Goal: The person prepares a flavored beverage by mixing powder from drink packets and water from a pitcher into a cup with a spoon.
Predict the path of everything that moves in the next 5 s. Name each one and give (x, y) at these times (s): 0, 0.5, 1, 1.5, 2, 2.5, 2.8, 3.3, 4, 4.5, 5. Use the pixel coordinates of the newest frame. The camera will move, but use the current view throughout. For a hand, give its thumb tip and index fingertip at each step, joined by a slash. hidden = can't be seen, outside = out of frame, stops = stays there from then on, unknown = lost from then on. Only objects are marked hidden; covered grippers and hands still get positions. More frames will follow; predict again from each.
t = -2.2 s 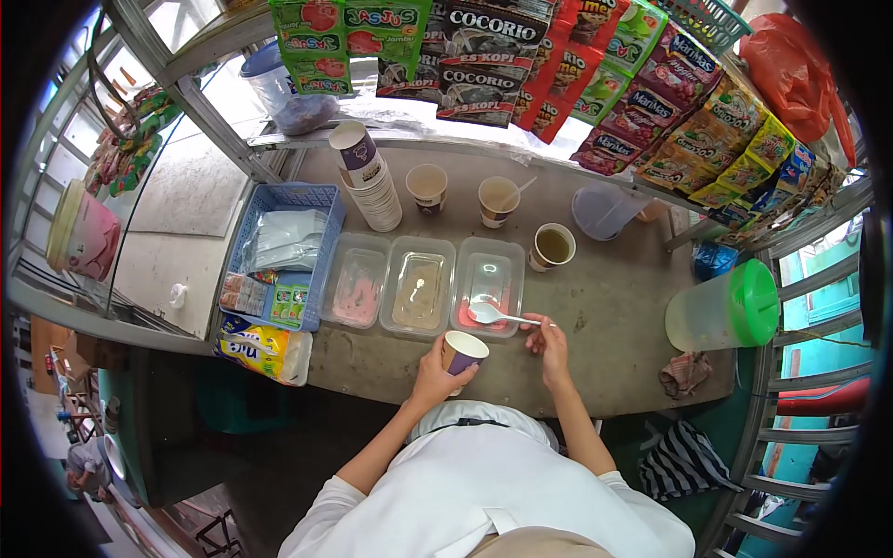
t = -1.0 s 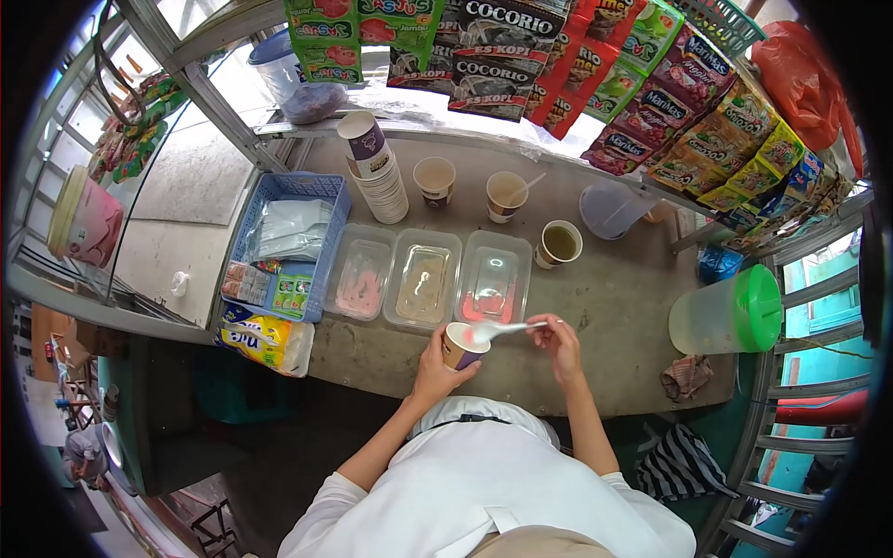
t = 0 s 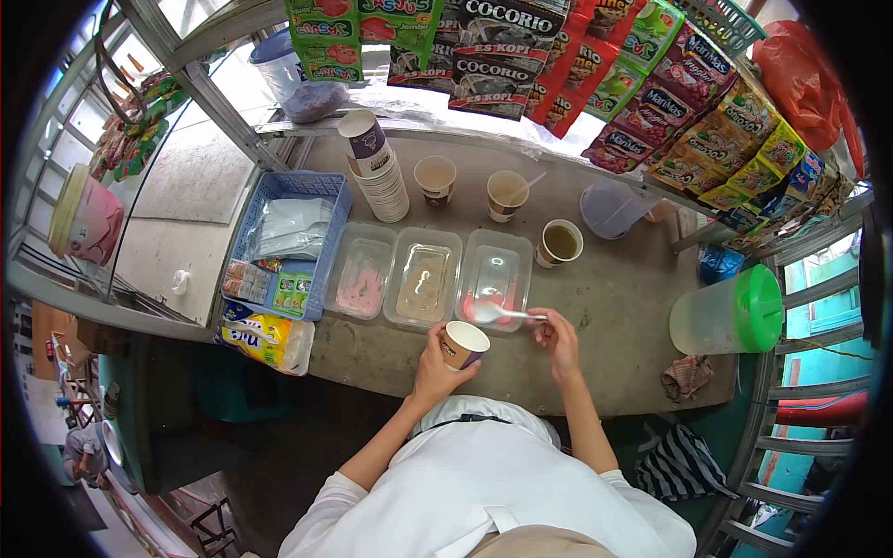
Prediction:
purple and tan paper cup: (465, 345) (464, 345) (462, 342) (462, 344) (408, 335) (427, 353) (451, 347) (463, 348) (460, 345) (461, 346) (464, 354)
white plastic spoon: (505, 312) (503, 309) (506, 310) (506, 304) (503, 312) (501, 313) (503, 311) (500, 312) (499, 325) (501, 309) (485, 340)
left hand: (476, 364)/(444, 323) (474, 366)/(442, 323) (473, 365)/(440, 322) (472, 365)/(441, 323) (436, 354)/(386, 319) (454, 359)/(400, 334) (470, 368)/(430, 328) (475, 366)/(446, 327) (471, 364)/(443, 324) (470, 365)/(441, 324) (476, 374)/(445, 331)
right hand: (549, 314)/(528, 314) (541, 310)/(524, 308) (547, 313)/(528, 312) (550, 308)/(530, 307) (544, 311)/(525, 309) (540, 312)/(520, 311) (542, 313)/(523, 310) (537, 314)/(518, 313) (546, 318)/(524, 320) (541, 310)/(522, 310) (539, 338)/(516, 341)

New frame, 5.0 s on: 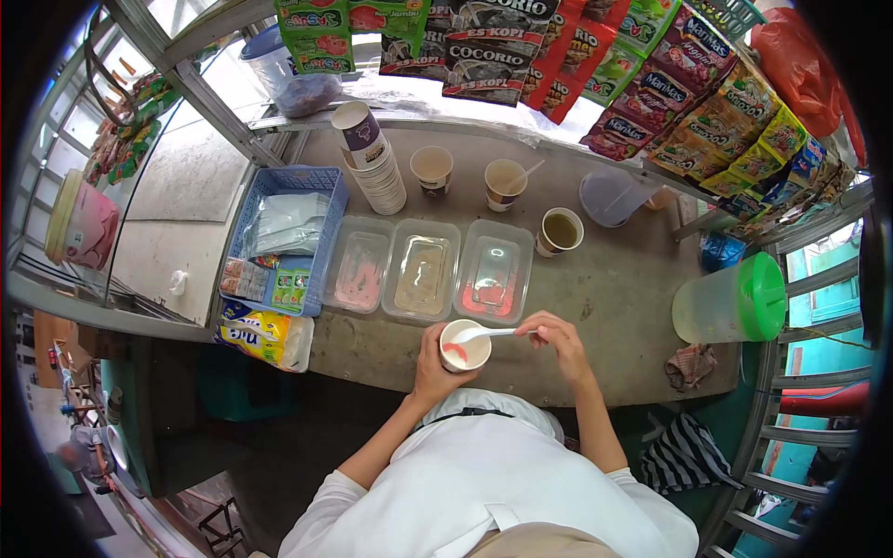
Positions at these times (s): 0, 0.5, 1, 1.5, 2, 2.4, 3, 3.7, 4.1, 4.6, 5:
purple and tan paper cup: (465, 346) (445, 360) (455, 361) (450, 346) (462, 324) (448, 317) (442, 326) (421, 316) (453, 339) (486, 323) (420, 339)
white plastic spoon: (486, 332) (464, 346) (474, 352) (472, 351) (482, 329) (509, 317) (517, 299) (432, 323) (452, 332) (494, 306) (426, 316)
pinkish checked cloth: (691, 365) (691, 365) (691, 365) (691, 365) (691, 365) (691, 365) (691, 365) (691, 365) (693, 365) (567, 369) (542, 352)
left hand: (478, 367)/(445, 323) (472, 370)/(424, 336) (473, 375)/(440, 337) (473, 361)/(426, 326) (477, 342)/(441, 303) (467, 337)/(425, 297) (466, 336)/(419, 306) (454, 330)/(394, 301) (472, 360)/(434, 314) (502, 347)/(469, 298) (448, 360)/(401, 317)
right hand: (540, 329)/(518, 332) (577, 327)/(580, 297) (586, 356)/(601, 326) (486, 360)/(485, 358) (506, 326)/(494, 329) (561, 317)/(538, 323) (545, 321)/(535, 319) (633, 323)/(659, 312) (672, 356)/(685, 356) (535, 391)/(566, 365) (505, 379)/(530, 338)

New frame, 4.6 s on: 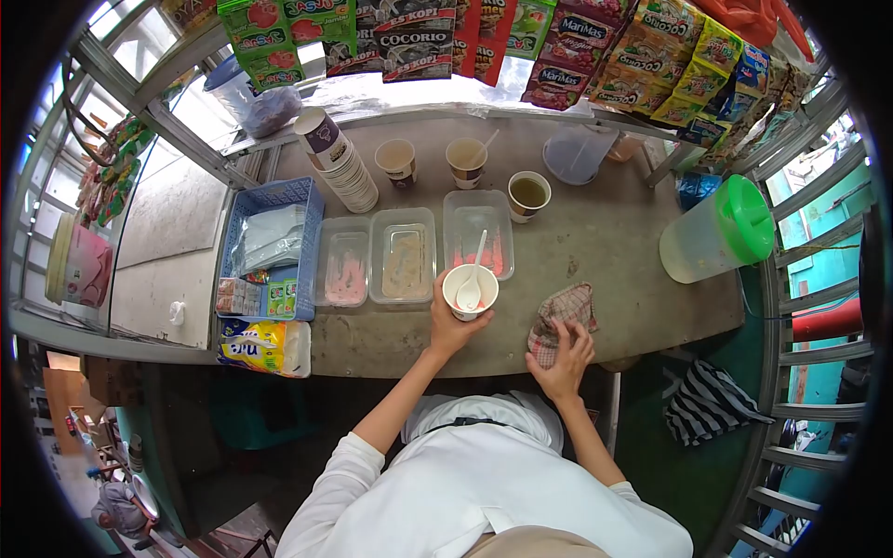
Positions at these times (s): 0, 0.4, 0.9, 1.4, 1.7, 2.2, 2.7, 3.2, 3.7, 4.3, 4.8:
purple and tan paper cup: (470, 292) (409, 318) (400, 337) (349, 363) (341, 364) (381, 432) (452, 461) (475, 385) (479, 326) (589, 321) (621, 292)
white plastic spoon: (474, 273) (411, 294) (400, 318) (348, 340) (339, 340) (378, 410) (451, 444) (474, 359) (481, 303) (593, 301) (628, 277)
pinkish checked cloth: (561, 324) (533, 312) (471, 315) (494, 314) (399, 403) (442, 408) (668, 312) (670, 302) (670, 302) (682, 294) (721, 300)
left hand: (491, 312)/(449, 269) (439, 333)/(387, 299) (430, 352)/(376, 321) (387, 367)/(324, 350) (377, 371)/(312, 353) (420, 435)/(355, 418) (483, 464)/(427, 452) (516, 385)/(445, 375) (514, 338)/(453, 308) (605, 337)/(573, 299) (636, 314)/(609, 269)
right hand: (535, 353)/(560, 321) (502, 347)/(519, 301) (457, 355)/(450, 317) (481, 347)/(472, 320) (404, 410)/(381, 406) (451, 416)/(437, 414) (647, 310)/(650, 293) (494, 298)/(492, 272) (501, 312)/(497, 287) (668, 321)/(667, 305) (716, 293)/(717, 282)

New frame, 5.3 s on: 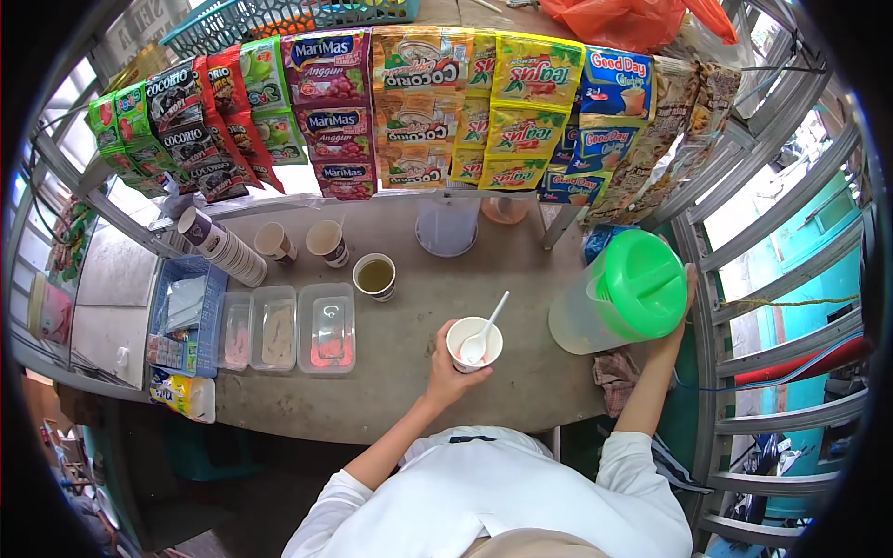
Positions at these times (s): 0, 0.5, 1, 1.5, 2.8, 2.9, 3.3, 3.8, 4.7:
purple and tan paper cup: (473, 345) (491, 342) (474, 349) (467, 354) (483, 340) (477, 346) (457, 366) (452, 367) (449, 365)
white plastic spoon: (484, 331) (493, 326) (476, 330) (472, 336) (489, 325) (483, 332) (463, 354) (461, 373) (455, 372)
clear pitcher with green lid: (619, 293) (613, 301) (572, 316) (552, 327) (612, 284) (613, 287) stops
left hand: (492, 370)/(455, 321) (507, 367)/(475, 314) (492, 371)/(459, 325) (486, 376)/(454, 331) (497, 362)/(471, 317) (490, 368)/(466, 323) (469, 387)/(447, 345) (464, 382)/(438, 347) (464, 377)/(430, 345)
right hand: (691, 269)/(664, 249) (681, 279)/(653, 249) (636, 288)/(603, 254) (615, 299)/(581, 265) (681, 252)/(648, 234) (684, 259)/(649, 244) (617, 351)/(630, 337) (475, 370)/(473, 367) (471, 385)/(463, 381)

